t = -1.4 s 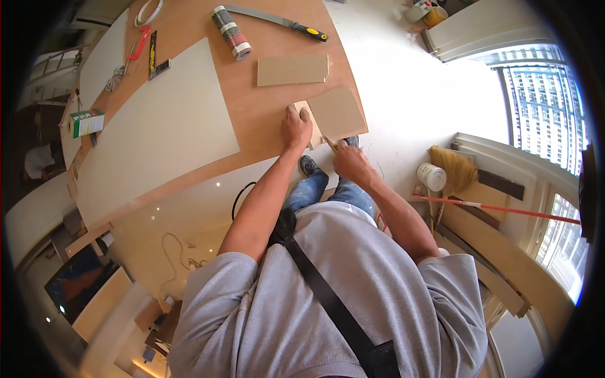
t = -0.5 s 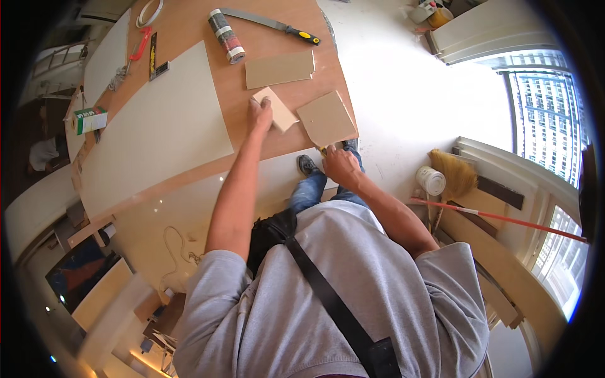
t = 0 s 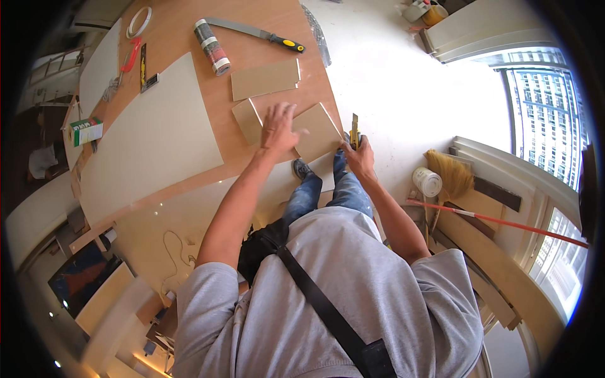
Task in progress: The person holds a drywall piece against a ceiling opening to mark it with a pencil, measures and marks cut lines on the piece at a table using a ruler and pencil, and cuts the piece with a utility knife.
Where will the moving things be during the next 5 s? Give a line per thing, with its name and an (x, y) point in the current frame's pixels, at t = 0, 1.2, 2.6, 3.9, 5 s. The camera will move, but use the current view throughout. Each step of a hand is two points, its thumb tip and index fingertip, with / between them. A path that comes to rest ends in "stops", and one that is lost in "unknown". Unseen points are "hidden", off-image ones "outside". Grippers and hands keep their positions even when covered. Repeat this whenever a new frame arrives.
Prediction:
square drywall piece: (316, 132) (361, 112) (370, 93) (370, 116) (364, 102)
yellow utility knife: (354, 135) (356, 134) (363, 119) (343, 97) (336, 103)
left hand: (301, 127)/(291, 103) (317, 121)/(328, 110) (316, 114)/(324, 104) (317, 109)/(303, 78) (324, 109)/(311, 98)
right hand: (343, 140)/(355, 141) (354, 138)/(362, 133) (359, 117)/(365, 117) (338, 116)/(343, 109) (341, 108)/(345, 107)

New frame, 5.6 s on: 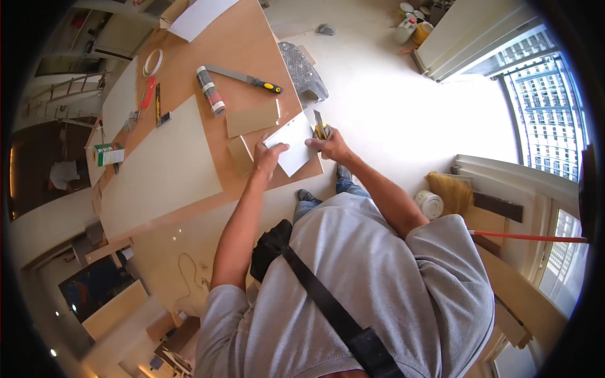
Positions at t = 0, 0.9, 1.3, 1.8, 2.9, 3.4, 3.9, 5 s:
yellow utility knife: (320, 129) (306, 130) (304, 130) (325, 149) (324, 128) (313, 121) (305, 136) (323, 142)
left hand: (285, 139)/(279, 131) (297, 140)/(288, 131) (295, 140)/(286, 132) (295, 141)/(284, 131) (286, 135)/(278, 128) (295, 141)/(284, 131) (299, 140)/(289, 132) (301, 144)/(292, 134)
right hand: (307, 139)/(314, 134) (307, 135)/(315, 133) (306, 134)/(313, 134) (325, 150)/(333, 152) (314, 132)/(321, 139) (307, 126)/(316, 119) (305, 139)/(314, 137) (322, 144)/(330, 145)

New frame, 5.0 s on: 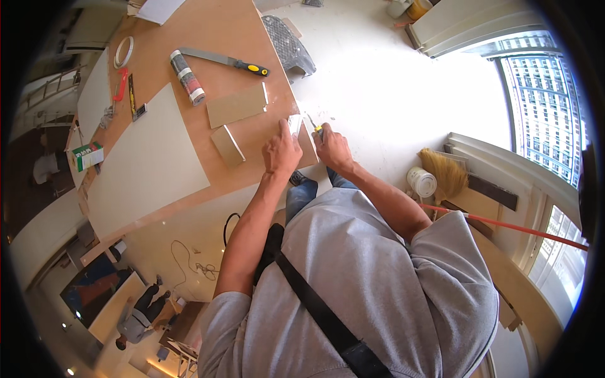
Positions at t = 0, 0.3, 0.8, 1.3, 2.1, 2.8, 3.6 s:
square drywall piece: (294, 128) (296, 127) (295, 125) (284, 133) (287, 136) stops
yellow utility knife: (318, 129) (316, 133) (312, 125) (318, 119) (303, 127) (293, 125) (300, 123)
left hand: (294, 134)/(284, 124) (294, 135)/(285, 124) (297, 133)/(284, 121) (275, 124)/(269, 115) (290, 126)/(275, 121) (287, 127)/(273, 122) (285, 125)/(271, 118)
right hand: (317, 132)/(326, 132) (316, 133)/(322, 132) (315, 128)/(320, 125) (307, 121)/(314, 125) (300, 131)/(308, 125) (301, 128)/(305, 127) (306, 131)/(309, 126)

